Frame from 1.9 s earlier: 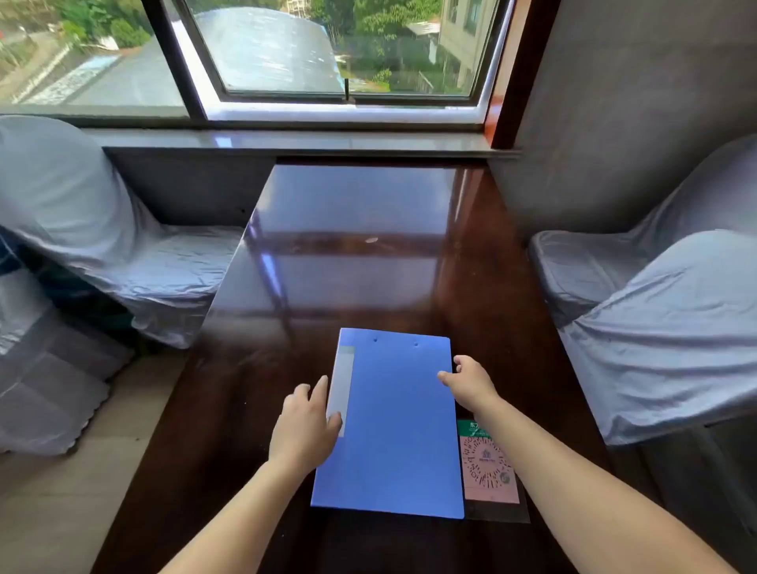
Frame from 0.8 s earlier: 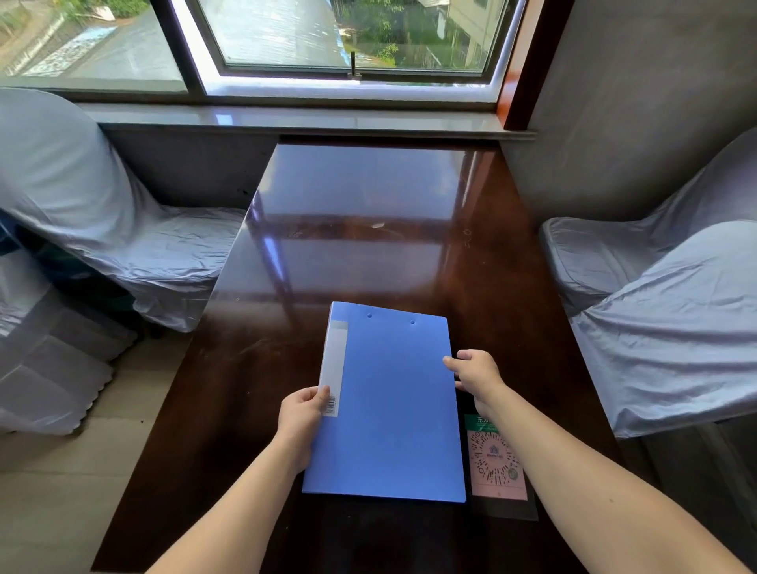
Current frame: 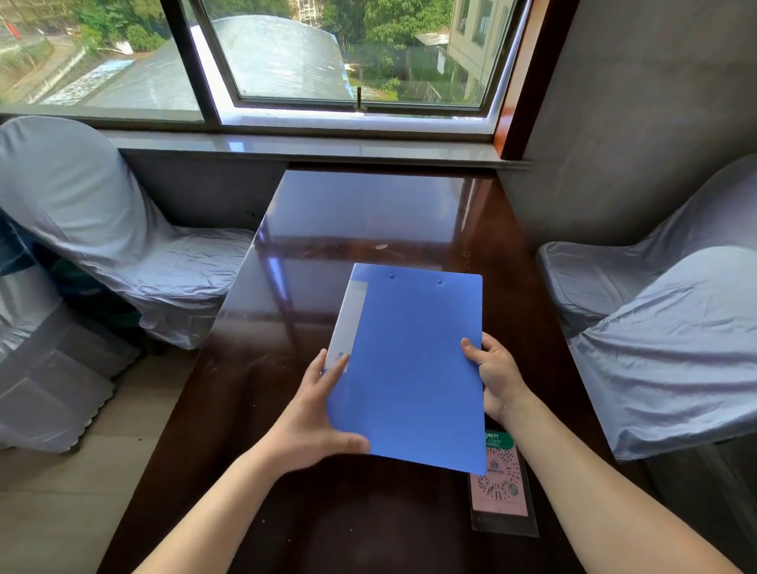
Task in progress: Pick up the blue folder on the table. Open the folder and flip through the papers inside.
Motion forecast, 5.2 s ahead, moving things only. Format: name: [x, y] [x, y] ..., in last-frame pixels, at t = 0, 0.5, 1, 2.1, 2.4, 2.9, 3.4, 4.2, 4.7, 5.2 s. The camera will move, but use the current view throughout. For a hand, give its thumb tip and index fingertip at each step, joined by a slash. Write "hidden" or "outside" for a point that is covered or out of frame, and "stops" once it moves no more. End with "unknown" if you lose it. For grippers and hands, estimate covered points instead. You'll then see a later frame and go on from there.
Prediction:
blue folder: [409, 362] [407, 354] [397, 356] [304, 319] [286, 317] [281, 309] [289, 318] [312, 315] [324, 319] [307, 306]
orange-bordered menu sheet: hidden hidden [411, 391] [415, 308] [390, 288] [387, 275] [375, 263] [384, 260] [276, 307] [274, 296]
orange-bordered menu sheet: hidden hidden hidden hidden hidden hidden [449, 263] [468, 266] [449, 301] [425, 284]
left hand: [369, 448]/[346, 353] [362, 447]/[329, 356] [319, 410]/[317, 355] [321, 409]/[327, 387] [320, 392]/[327, 375] [328, 387]/[336, 387] [335, 400]/[349, 399] [351, 409]/[351, 375] [363, 409]/[358, 361] [348, 394]/[335, 348]
right hand: [461, 341]/[451, 333] [487, 307]/[442, 320] [454, 329]/[443, 317] [487, 279]/[492, 264] [465, 355]/[474, 312] [417, 385]/[438, 320] [394, 367]/[441, 300] [384, 314]/[422, 257] [325, 288]/[306, 286] [461, 352]/[480, 306]

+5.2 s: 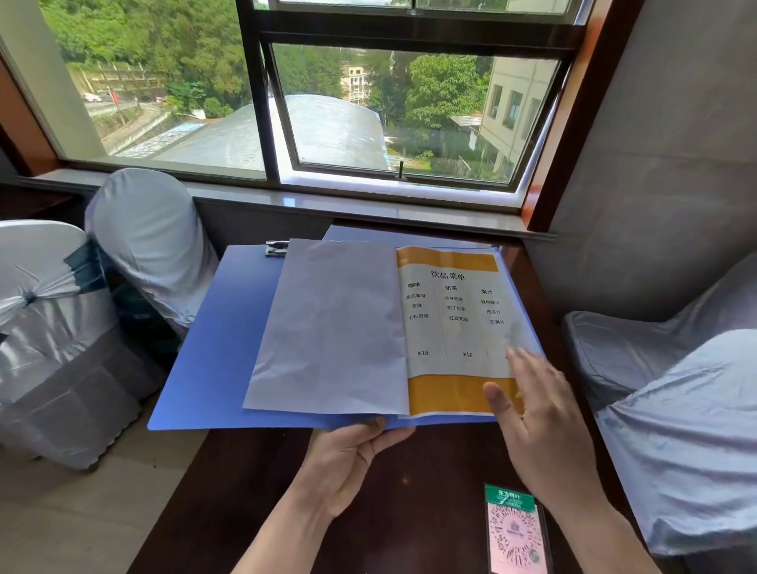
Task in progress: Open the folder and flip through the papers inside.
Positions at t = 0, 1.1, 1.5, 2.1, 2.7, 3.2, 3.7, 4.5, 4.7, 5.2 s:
blue folder: [364, 335] [364, 340] [363, 340] [388, 341] [373, 345] [369, 348] [372, 355] [372, 357] [377, 355] [384, 357]
orange-bordered menu sheet: [461, 328] [451, 321] [454, 323] [394, 315] [346, 334] [340, 335] [346, 337] [346, 345] [349, 347] [302, 356]
menu sheet with drink pictures: hidden [505, 308] [516, 309] [500, 341] [480, 337] [469, 339] [465, 334] [448, 336] [453, 321] [377, 326]
left hand: [387, 418]/[380, 376] [394, 423]/[386, 382] [391, 426]/[386, 386] [408, 435]/[405, 391] [393, 436]/[388, 389] [390, 431]/[385, 389] [394, 437]/[386, 387] [398, 447]/[389, 399] [402, 447]/[392, 396] [407, 448]/[400, 399]
right hand: [491, 387]/[507, 353] [436, 380]/[501, 338] [500, 360]/[535, 330] [474, 332]/[414, 323] [533, 345]/[480, 330] [486, 399]/[509, 371] [443, 394]/[497, 355] [465, 386]/[478, 351] [476, 362]/[500, 318] [416, 363]/[402, 322]

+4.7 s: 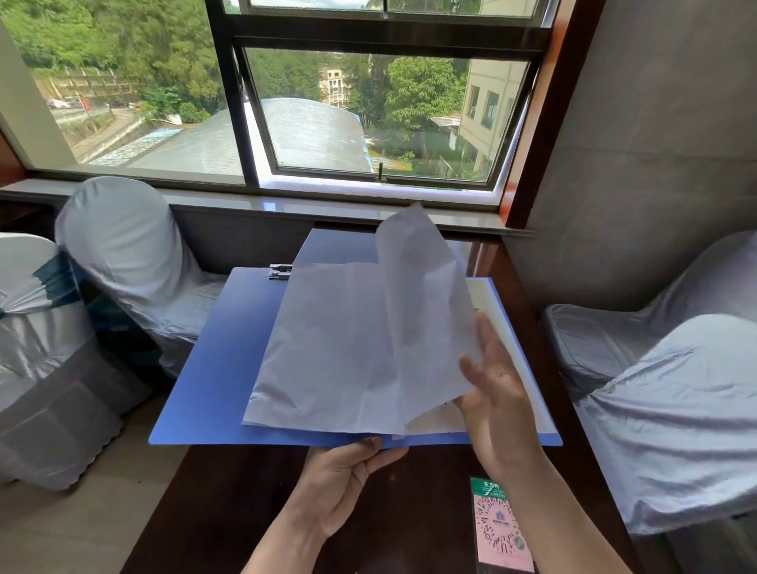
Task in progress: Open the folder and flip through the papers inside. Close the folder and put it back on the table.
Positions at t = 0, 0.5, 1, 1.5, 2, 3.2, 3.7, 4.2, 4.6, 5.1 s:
blue folder: [357, 355] [364, 357] [362, 359] [351, 356] [357, 360] [373, 381] [394, 384] [422, 390] [423, 397] [420, 397]
orange-bordered menu sheet: [329, 348] [282, 359] hidden hidden hidden hidden hidden hidden hidden hidden
menu sheet with drink pictures: [428, 317] [353, 325] [334, 347] [321, 346] [317, 351] [323, 364] [357, 354] hidden hidden hidden
left hand: [384, 444]/[374, 395] [388, 444]/[382, 397] [387, 447]/[377, 397] [369, 453]/[358, 402] [354, 459]/[350, 409] [319, 442]/[334, 398] [318, 396]/[343, 385] [348, 442]/[349, 410] [352, 454]/[345, 414] [345, 446]/[334, 401]
right hand: [451, 356]/[474, 313] [391, 359]/[379, 320] [403, 355]/[386, 333] [469, 363]/[465, 346] [505, 342]/[517, 316] [505, 353]/[497, 350] [495, 356]/[483, 351] [485, 349]/[473, 349] [486, 352]/[470, 357] [484, 359]/[476, 358]

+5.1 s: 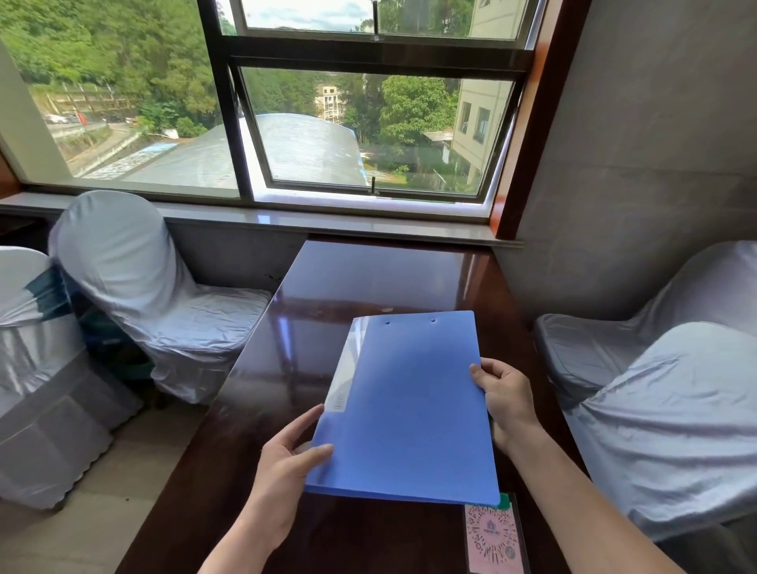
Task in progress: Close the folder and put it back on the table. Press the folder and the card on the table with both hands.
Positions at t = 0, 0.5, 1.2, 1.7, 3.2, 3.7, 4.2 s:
blue folder: [408, 405] [397, 413] [353, 434] [344, 432] [351, 450] [367, 467] [376, 475]
left hand: [334, 454]/[324, 410] [327, 432]/[337, 425] [294, 459]/[300, 463] [314, 468]/[294, 444] [362, 495]/[357, 456] [376, 520]/[376, 477] [387, 533]/[399, 496]
right hand: [471, 367]/[463, 366] [455, 375]/[449, 374] [406, 410]/[390, 395] [398, 417]/[399, 401] [477, 525]/[486, 505] stops

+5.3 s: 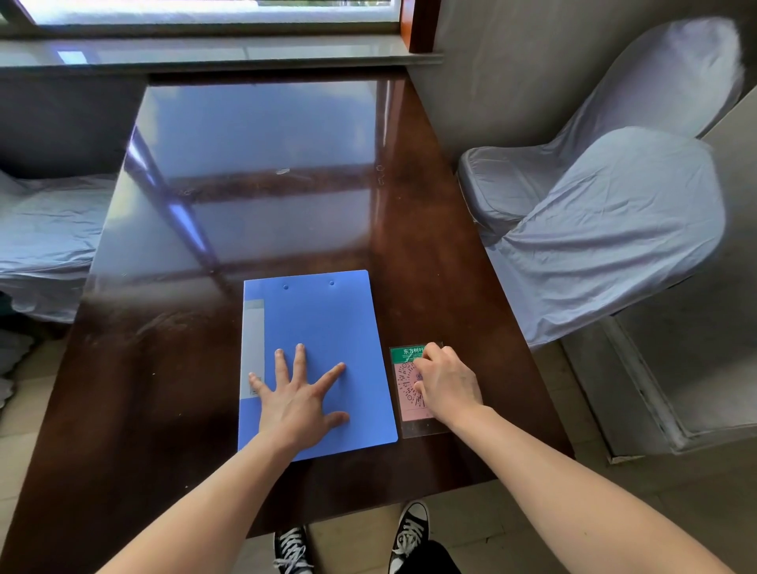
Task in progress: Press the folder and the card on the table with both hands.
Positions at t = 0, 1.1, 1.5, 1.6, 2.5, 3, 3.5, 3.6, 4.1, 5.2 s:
left hand: [350, 408]/[337, 356] [350, 405]/[341, 354] [351, 405]/[341, 354] [351, 405]/[341, 354] [351, 405]/[340, 354] [351, 405]/[339, 355] [349, 406]/[339, 359] [349, 405]/[339, 358] [349, 403]/[340, 357] [326, 391]/[322, 354]
right hand: [412, 384]/[417, 362] [411, 381]/[417, 363] [409, 379]/[414, 360] [409, 376]/[414, 358] [406, 382]/[408, 356] [408, 390]/[411, 359] [412, 404]/[413, 372] [413, 405]/[413, 373] [413, 405]/[414, 374] [416, 399]/[418, 367]

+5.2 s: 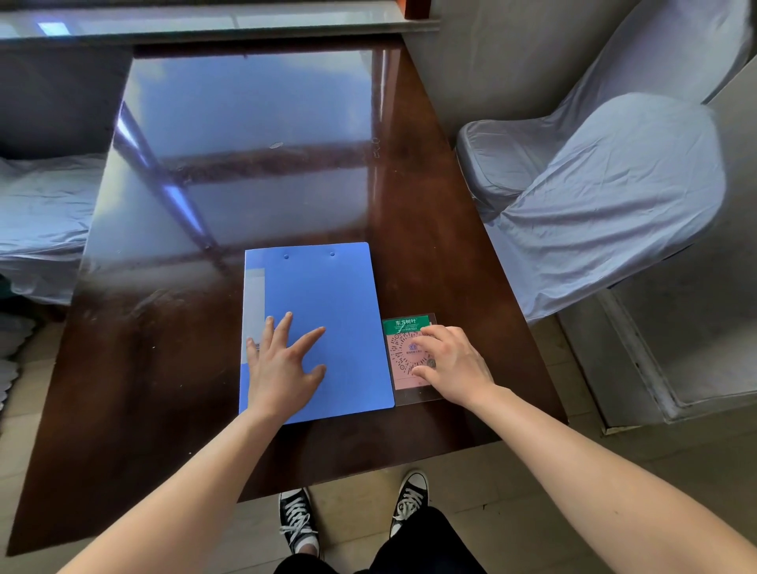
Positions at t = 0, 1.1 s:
left hand: [324, 361]/[319, 326] [310, 378]/[301, 341]

